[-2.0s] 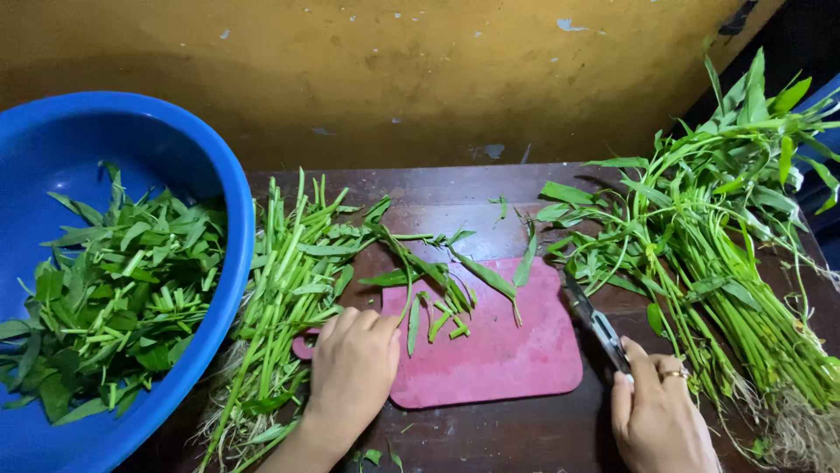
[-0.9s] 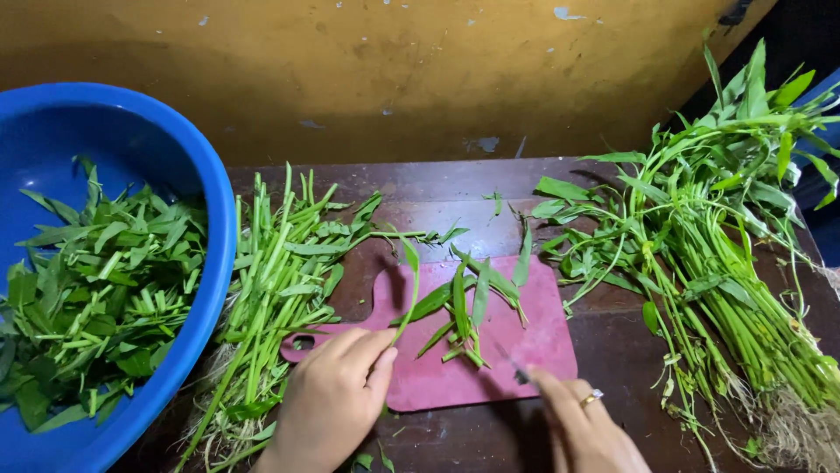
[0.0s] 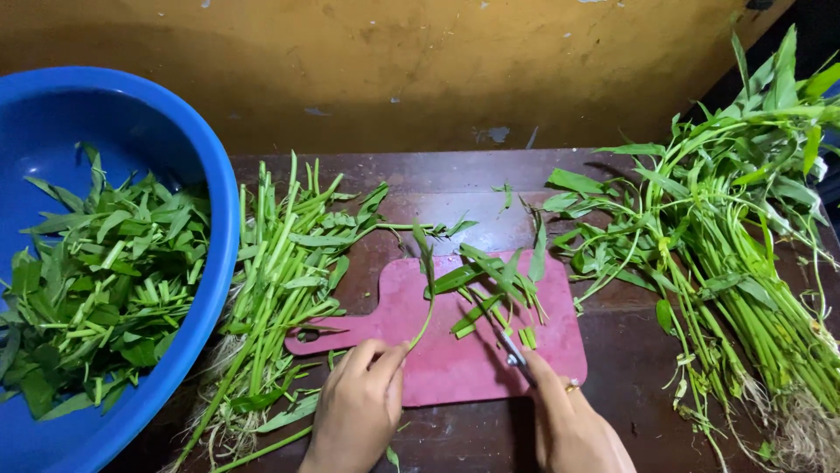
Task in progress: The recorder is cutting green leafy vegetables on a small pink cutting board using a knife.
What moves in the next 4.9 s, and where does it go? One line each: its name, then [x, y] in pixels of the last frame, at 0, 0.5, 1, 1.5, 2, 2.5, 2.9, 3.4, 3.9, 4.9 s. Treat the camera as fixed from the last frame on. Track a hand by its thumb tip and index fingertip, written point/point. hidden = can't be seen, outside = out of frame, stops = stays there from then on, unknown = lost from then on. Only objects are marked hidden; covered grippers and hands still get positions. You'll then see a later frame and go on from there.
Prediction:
small kitchen knife: [507, 342] [458, 337] [445, 334] [442, 335] [448, 330] [422, 321] [400, 318] [419, 302] [451, 323] [485, 331]
single water spinach stalk: [427, 315] [400, 317] [400, 314] [390, 314] [377, 312] [369, 316] [275, 314] [326, 305] [344, 295] [367, 273]
broad water spinach leaf: [424, 250] [405, 251] [405, 249] [399, 249] [389, 251] [385, 253] [384, 260] [384, 260] [384, 260] [431, 280]
left hand: [400, 370]/[404, 346] [386, 363]/[386, 340] [387, 361]/[385, 339] [382, 362]/[379, 339] [370, 358]/[366, 335] [357, 354]/[354, 332] [292, 356]/[270, 341] [334, 343]/[342, 322] [371, 327]/[368, 298] [406, 311]/[396, 308]
right hand: [544, 401]/[531, 343] [509, 407]/[489, 338] [495, 403]/[472, 336] [492, 409]/[466, 336] [498, 401]/[472, 328] [476, 390]/[442, 318] [464, 388]/[431, 318] [471, 368]/[440, 300] [514, 401]/[475, 331] [520, 393]/[503, 329]

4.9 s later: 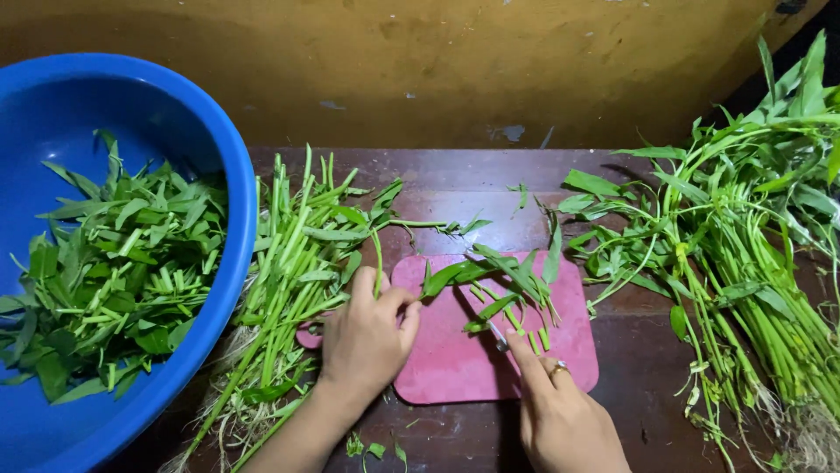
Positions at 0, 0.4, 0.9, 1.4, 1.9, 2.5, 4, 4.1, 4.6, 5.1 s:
small kitchen knife: [495, 331] [475, 350] [469, 345] [471, 347] [477, 346] [498, 288] [486, 352] stops
single water spinach stalk: [378, 269] [379, 271] [385, 270] [354, 260] [301, 233] [353, 254] [447, 308] [448, 308] [446, 312] [439, 323]
small pile of cut leaves and stem pieces: [512, 288] [512, 288] [512, 288] [512, 288] [512, 288] [516, 289] [531, 306] stops
left hand: [417, 308]/[407, 305] [426, 312]/[409, 311] [419, 311]/[407, 314] [394, 293]/[379, 298] [327, 266]/[296, 238] [352, 278]/[328, 231] [429, 345]/[428, 334] [430, 347]/[428, 336] [433, 347]/[430, 331] [426, 352]/[419, 343]
right hand: [529, 394]/[514, 329] [523, 410]/[499, 351] [519, 411]/[493, 346] [520, 419]/[490, 346] [534, 424]/[501, 352] [565, 362]/[523, 291] [541, 433]/[511, 364] [540, 428]/[514, 362] [541, 436]/[506, 365] [536, 435]/[501, 371]

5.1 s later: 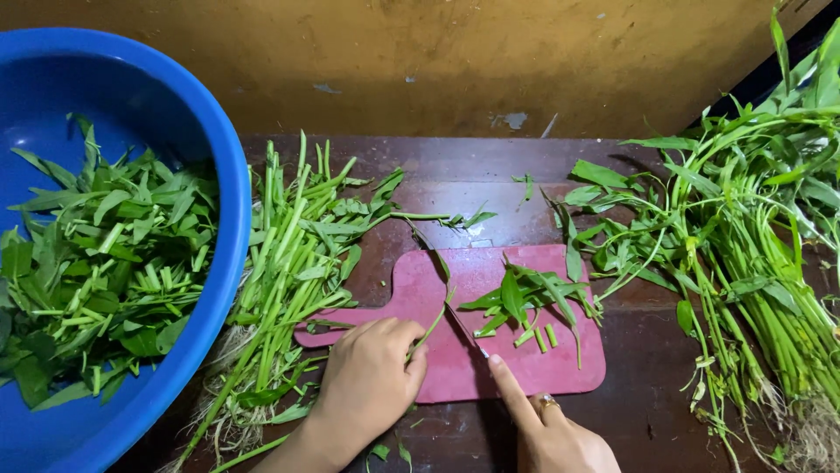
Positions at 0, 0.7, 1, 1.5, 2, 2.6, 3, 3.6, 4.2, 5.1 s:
small kitchen knife: [476, 343] [479, 342] [491, 346] [482, 353] [479, 353] [493, 350] [483, 353] [478, 354] [485, 362] [473, 355]
left hand: [422, 349]/[415, 339] [420, 349]/[417, 337] [431, 347]/[427, 336] [434, 348]/[421, 344] [427, 350]/[416, 350] [429, 342]/[420, 342] [441, 341]/[432, 336] [434, 340]/[423, 341] [440, 335]/[431, 331] [415, 346]/[406, 343]
right hand: [531, 428]/[497, 365] [536, 434]/[504, 359] [547, 428]/[517, 360] [542, 434]/[505, 372] [536, 431]/[498, 371] [550, 439]/[514, 368] [543, 430]/[509, 372] [540, 430]/[499, 370] [555, 431]/[510, 379] [536, 427]/[492, 369]

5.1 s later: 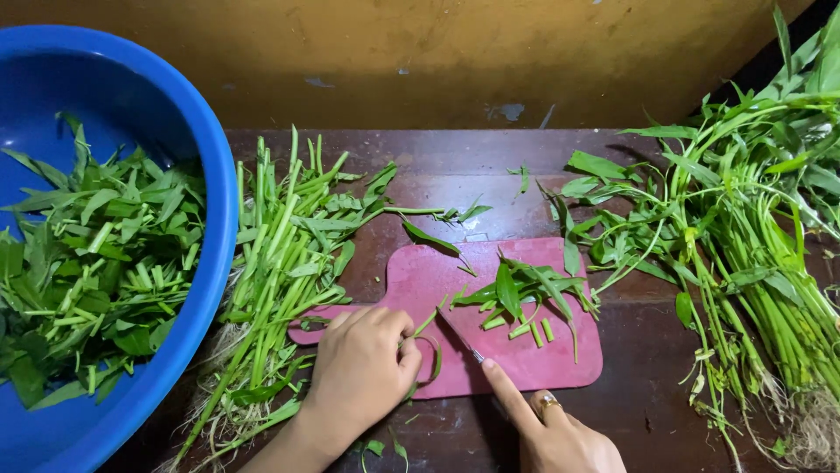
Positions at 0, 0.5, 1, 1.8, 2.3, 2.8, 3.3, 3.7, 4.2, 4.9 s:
small kitchen knife: [470, 348] [471, 351] [484, 358] [473, 351] [473, 351] [481, 354] [476, 365] [480, 356] [481, 357] [473, 352]
left hand: [410, 339]/[401, 337] [407, 335]/[395, 332] [419, 332]/[411, 330] [424, 335]/[414, 331] [422, 330]/[410, 332] [417, 327]/[410, 325] [428, 336]/[417, 319] [413, 338]/[404, 331] [428, 333]/[419, 326] [427, 333]/[418, 329]
right hand: [534, 419]/[489, 361] [543, 425]/[490, 363] [562, 435]/[512, 382] [538, 422]/[496, 368] [541, 423]/[498, 367] [554, 426]/[509, 377] [548, 415]/[505, 387] [549, 423]/[508, 372] [547, 417]/[506, 373] [542, 419]/[498, 373]

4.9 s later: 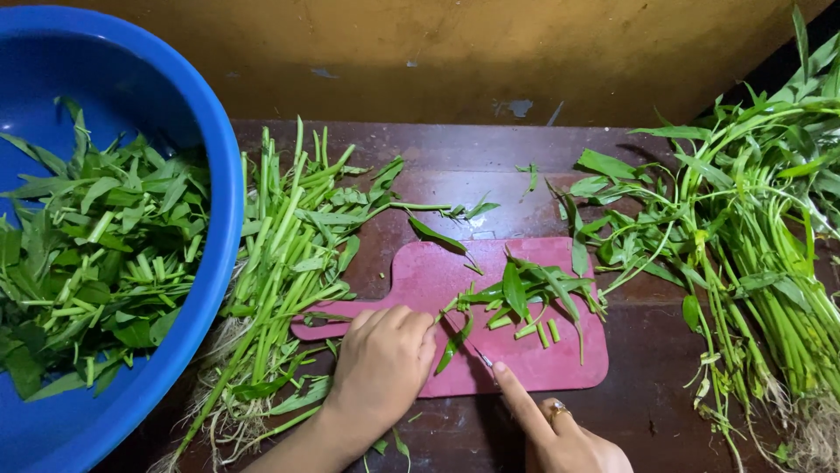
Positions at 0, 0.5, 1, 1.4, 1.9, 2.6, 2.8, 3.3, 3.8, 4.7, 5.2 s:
small kitchen knife: [476, 352] [478, 354] [505, 350] [499, 354] [479, 351] [481, 353] [488, 357] [477, 354] [473, 355] [485, 361] [510, 355]
left hand: [433, 332]/[424, 328] [433, 332]/[424, 328] [434, 333]/[433, 315] [427, 332]/[437, 291] [437, 333]/[430, 320] [431, 330]/[424, 326] [432, 329]/[425, 325] [443, 337]/[437, 315] [420, 338]/[409, 339] [422, 332]/[408, 335] [428, 334]/[427, 322]
right hand: [544, 422]/[501, 374] [549, 420]/[502, 374] [572, 429]/[527, 366] [567, 421]/[529, 366] [546, 419]/[505, 367] [555, 426]/[508, 378] [564, 421]/[517, 380] [548, 418]/[508, 374] [540, 421]/[498, 373] [567, 423]/[513, 382] [577, 420]/[540, 368]

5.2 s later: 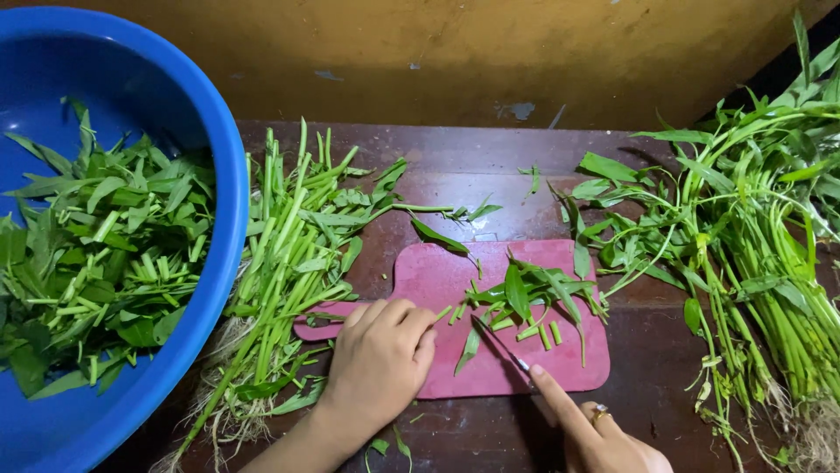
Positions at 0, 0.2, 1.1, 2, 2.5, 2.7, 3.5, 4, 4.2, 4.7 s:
small kitchen knife: [512, 356] [520, 352] [493, 360] [474, 352] [481, 360] [483, 359] [477, 356] [476, 358] [477, 358] [482, 361]
single water spinach stalk: [438, 317] [439, 316] [438, 316] [436, 317] [429, 313] [434, 313] [425, 337] [428, 331] [429, 329] [424, 320]
left hand: [431, 335]/[430, 323] [424, 341]/[425, 323] [422, 337]/[421, 327] [424, 337]/[421, 327] [423, 330]/[420, 317] [431, 325]/[428, 306] [430, 340]/[415, 333] [426, 338]/[413, 337] [426, 337]/[413, 340] [418, 329]/[407, 328]
right hand: [579, 421]/[542, 369] [585, 428]/[549, 377] [568, 420]/[528, 372] [539, 420]/[499, 368] [561, 426]/[509, 378] [562, 426]/[512, 378] [544, 422]/[501, 372] [543, 423]/[498, 375] [546, 425]/[499, 377] [556, 423]/[509, 381]

